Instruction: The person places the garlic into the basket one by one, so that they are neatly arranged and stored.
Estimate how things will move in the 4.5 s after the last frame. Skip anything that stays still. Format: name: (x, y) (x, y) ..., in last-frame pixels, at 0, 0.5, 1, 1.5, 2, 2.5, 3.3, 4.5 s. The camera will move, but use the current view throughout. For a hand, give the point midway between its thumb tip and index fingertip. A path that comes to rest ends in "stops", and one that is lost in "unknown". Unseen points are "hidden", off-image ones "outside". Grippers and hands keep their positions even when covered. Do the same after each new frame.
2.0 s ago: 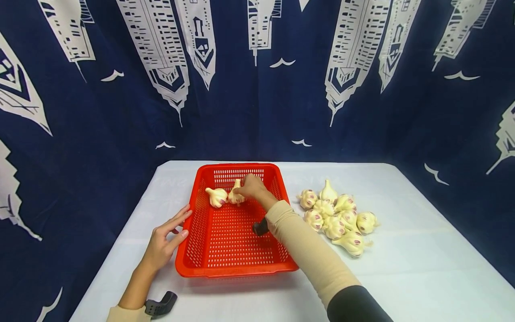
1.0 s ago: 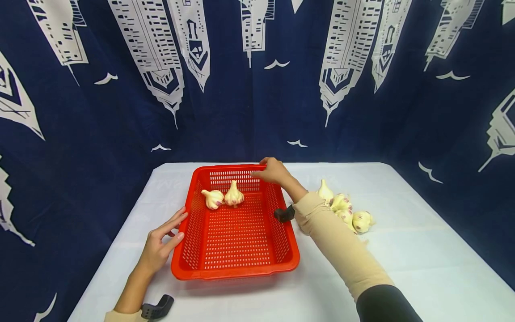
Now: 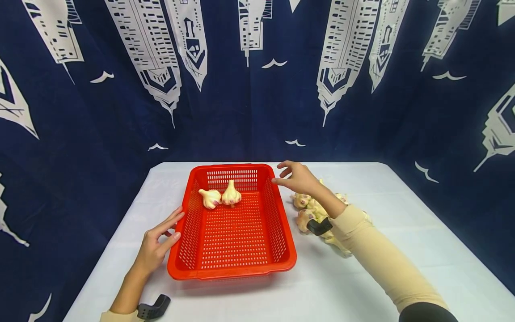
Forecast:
white garlic bulb: (305, 220) (305, 220) (305, 220) (307, 221) (307, 220) (306, 218) (308, 209) (303, 201)
right hand: (281, 175) (298, 192) (312, 208) (311, 218) (310, 219) (309, 218) (309, 209) (305, 204)

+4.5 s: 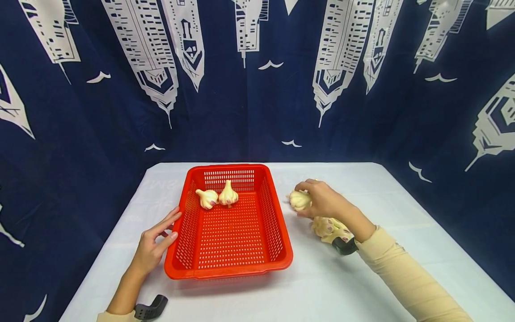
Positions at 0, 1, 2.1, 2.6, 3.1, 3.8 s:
white garlic bulb: (299, 200) (289, 190) (258, 171) (246, 164) (240, 167) (244, 182)
right hand: (302, 204) (289, 190) (260, 173) (249, 165) (244, 167) (250, 186)

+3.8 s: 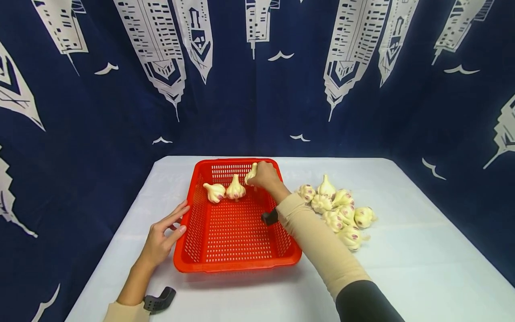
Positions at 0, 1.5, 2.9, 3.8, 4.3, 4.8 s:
white garlic bulb: (252, 176) (255, 187) stops
right hand: (257, 180) (262, 177) (295, 173) (355, 221) (356, 232) (354, 237)

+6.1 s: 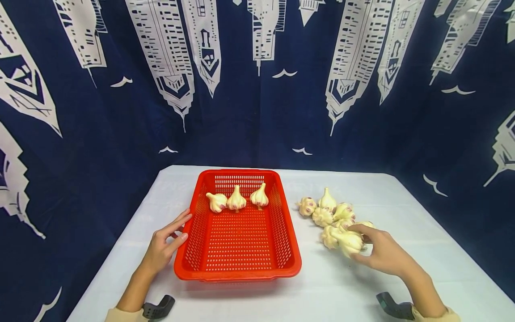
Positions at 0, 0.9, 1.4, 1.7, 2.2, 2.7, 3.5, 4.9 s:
white garlic bulb: (350, 242) (340, 229) (336, 221) (331, 215) (316, 206) (297, 197) (253, 185) (215, 213)
right hand: (353, 243) (344, 229) (340, 220) (336, 215) (321, 209) (302, 201) (259, 187) (222, 215)

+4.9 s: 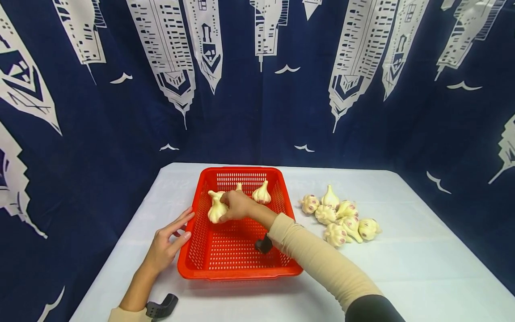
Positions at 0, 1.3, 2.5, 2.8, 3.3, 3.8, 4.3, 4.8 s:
right hand: (225, 213) (226, 203) (315, 195) (329, 214) (336, 233) (335, 235) (335, 233) (336, 229)

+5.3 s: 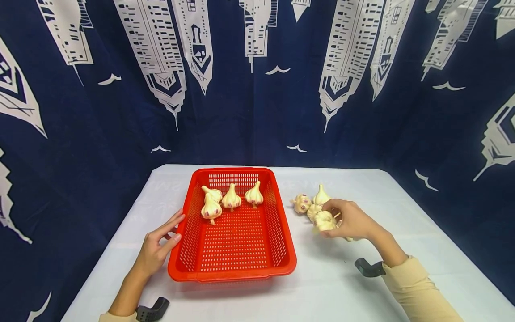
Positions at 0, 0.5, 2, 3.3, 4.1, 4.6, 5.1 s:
white garlic bulb: (325, 221) (322, 213) (297, 193) (241, 183) (225, 193) (228, 210) (229, 215)
right hand: (328, 224) (326, 212) (301, 196) (247, 185) (231, 195) (236, 212) (236, 216)

